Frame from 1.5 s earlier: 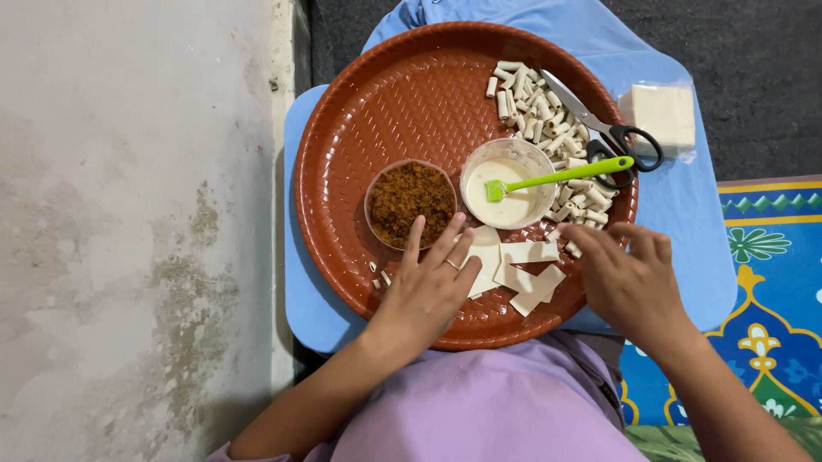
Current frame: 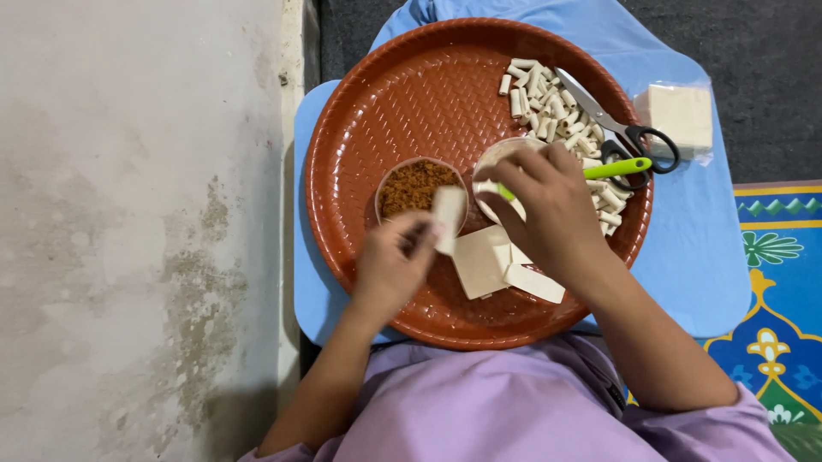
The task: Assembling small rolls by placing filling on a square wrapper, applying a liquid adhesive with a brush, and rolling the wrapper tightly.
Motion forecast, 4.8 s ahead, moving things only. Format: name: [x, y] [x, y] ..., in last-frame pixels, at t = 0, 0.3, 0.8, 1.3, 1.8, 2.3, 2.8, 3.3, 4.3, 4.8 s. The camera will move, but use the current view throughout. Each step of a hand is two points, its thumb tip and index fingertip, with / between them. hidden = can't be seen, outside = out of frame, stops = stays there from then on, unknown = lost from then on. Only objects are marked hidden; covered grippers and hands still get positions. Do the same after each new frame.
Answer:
cream rectangular wrapper strip: [446, 219] [372, 174] [393, 182] [410, 180] [409, 183] [412, 183] stops
left hand: [433, 236]/[436, 228] [367, 188]/[377, 191] [392, 197]/[392, 188] [406, 204]/[405, 194] [412, 203]/[409, 194] [415, 204]/[410, 194] [412, 202]/[407, 191] [416, 203]/[408, 192] [412, 200]/[406, 192] [407, 198]/[404, 191]
right hand: [483, 196]/[480, 180] [450, 210]/[454, 198] [445, 204]/[449, 194] [428, 201]/[431, 192] [431, 198]/[431, 191] [434, 196]/[432, 194] [440, 191]/[443, 187] [429, 205]/[431, 194] [443, 186]/[440, 188] [435, 199]/[435, 195]

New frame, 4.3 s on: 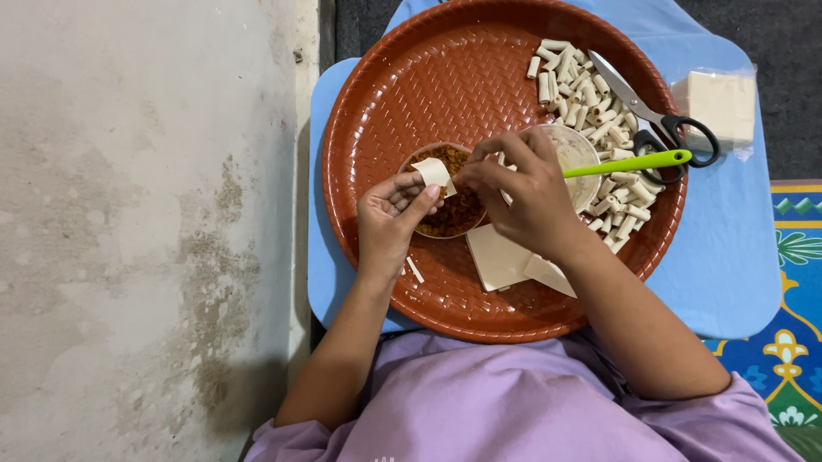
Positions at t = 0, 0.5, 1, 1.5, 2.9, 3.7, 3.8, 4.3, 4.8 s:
left hand: [436, 188]/[429, 179] [430, 186]/[427, 178] [438, 194]/[430, 180] [430, 187]/[427, 178] [423, 184]/[416, 180] [421, 182]/[414, 179] stops
right hand: [468, 175]/[466, 176] [459, 187]/[460, 184] [459, 179]/[462, 184] [456, 180]/[465, 190] [468, 194]/[472, 195] [452, 203]/[466, 198] [458, 192]/[476, 196] [469, 187]/[465, 199] [472, 182]/[451, 185]

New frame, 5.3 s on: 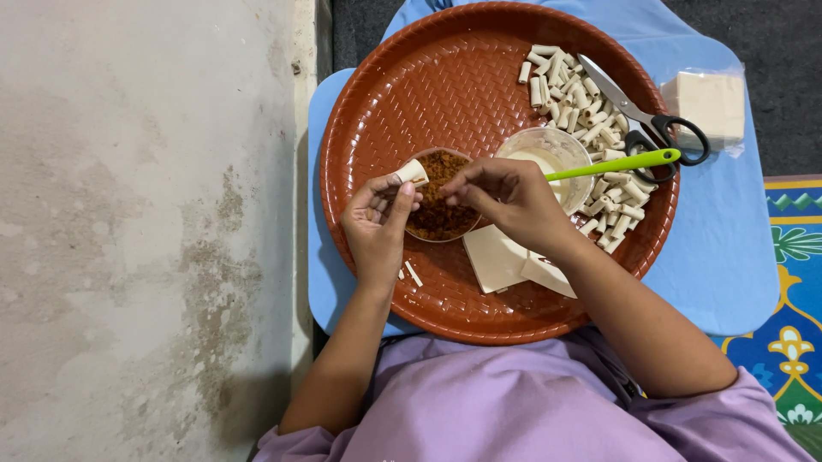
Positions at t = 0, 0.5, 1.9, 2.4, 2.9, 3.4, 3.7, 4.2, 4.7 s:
cream rectangular wrapper strip: [412, 173] [416, 175] [427, 187] [433, 174] [432, 171] [429, 175] [431, 173] [435, 181] [432, 185]
left hand: [409, 183]/[404, 179] [411, 185]/[406, 181] [422, 189]/[406, 182] [426, 193]/[427, 184] [439, 202]/[432, 183] [427, 195]/[425, 182] [424, 196]/[425, 181] [436, 201]/[413, 161] [424, 195]/[409, 162]
right hand: [459, 192]/[449, 188] [455, 191]/[446, 189] [443, 187]/[451, 199] [450, 185]/[450, 195] [448, 193]/[450, 195] [449, 184]/[452, 202] [451, 180]/[455, 197] [451, 178]/[455, 193] [449, 185]/[456, 198]

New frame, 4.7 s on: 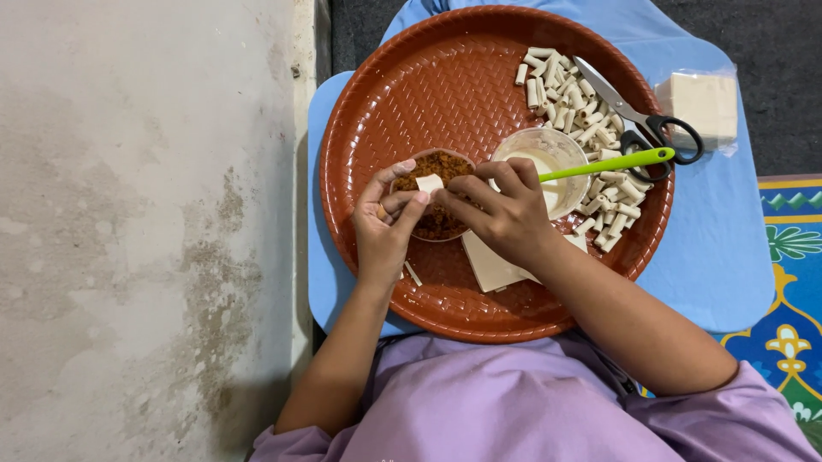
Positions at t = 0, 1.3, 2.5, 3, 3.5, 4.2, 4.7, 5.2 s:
cream rectangular wrapper strip: [430, 185] [431, 179] [432, 179] [432, 179] [432, 182] [432, 186] [437, 184] [459, 192]
left hand: [422, 194]/[408, 162] [419, 192]/[397, 154] [423, 196]/[410, 160] [427, 196]/[408, 159] [424, 197]/[405, 160] [425, 193]/[403, 159] [433, 192]/[388, 156] [442, 197]/[394, 137]
right hand: [447, 184]/[454, 197] [442, 187]/[453, 204] [443, 186]/[449, 192] [447, 185]/[448, 191] [445, 184]/[452, 196] [441, 188]/[452, 199] [444, 206]/[446, 173] [449, 201]/[447, 176]

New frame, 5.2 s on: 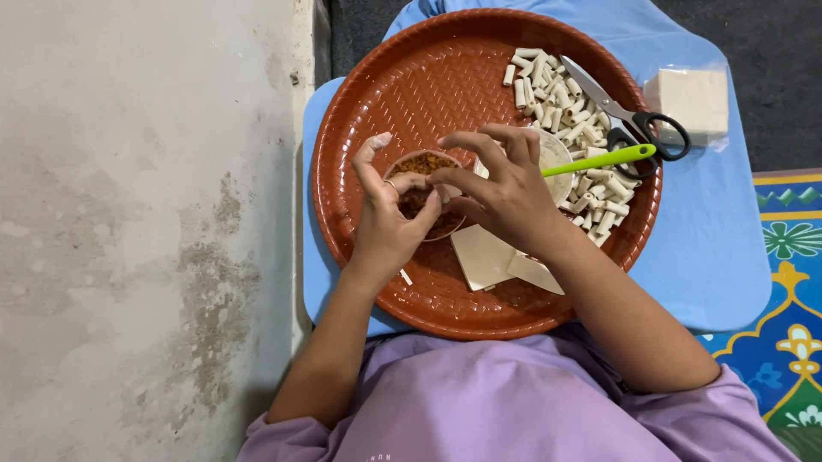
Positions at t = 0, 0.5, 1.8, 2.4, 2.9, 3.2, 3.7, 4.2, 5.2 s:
cream rectangular wrapper strip: [447, 191] [459, 178] [486, 175] [499, 176] stops
lime green silicone brush: [582, 164] [582, 164] [582, 164] [594, 205] [581, 223] [581, 220] [586, 225] [580, 217] [595, 219]
left hand: [430, 195]/[382, 138] [445, 185]/[387, 131] [481, 180]/[441, 145] [488, 179]/[471, 157] [488, 177]/[472, 159] [486, 179]/[473, 161] [483, 179]/[472, 163] [487, 180]/[473, 161] [497, 181]/[492, 166]
right hand: [438, 200]/[435, 176] [445, 196]/[444, 158] [611, 168]/[713, 127] [605, 212]/[592, 202] [596, 236]/[584, 225] [598, 237]/[585, 224] [597, 234]/[584, 225] [601, 233]/[586, 220] [617, 230]/[601, 217]

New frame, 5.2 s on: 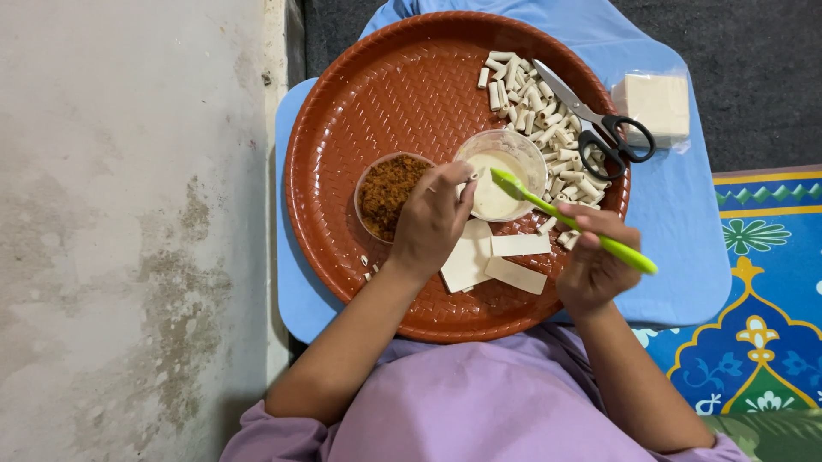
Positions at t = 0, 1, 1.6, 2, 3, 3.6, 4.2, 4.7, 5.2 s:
cream rectangular wrapper strip: [478, 176] [485, 186] [489, 184] [487, 185] [490, 187] [491, 187] [491, 193] stops
lime green silicone brush: [570, 221] [561, 178] stops
left hand: [475, 183]/[470, 169] [480, 192]/[451, 156] [487, 190]/[445, 152] [487, 187]/[442, 156] [486, 189]/[445, 156] [490, 194]/[448, 158] [483, 188]/[447, 154] [490, 195]/[471, 164] [486, 196]/[477, 168]
right hand: [591, 231]/[576, 219] [492, 198]/[500, 195] [501, 189]/[501, 195] [507, 186]/[503, 198] [507, 188]/[505, 194] [506, 188]/[504, 192] [499, 195]/[503, 189] stops

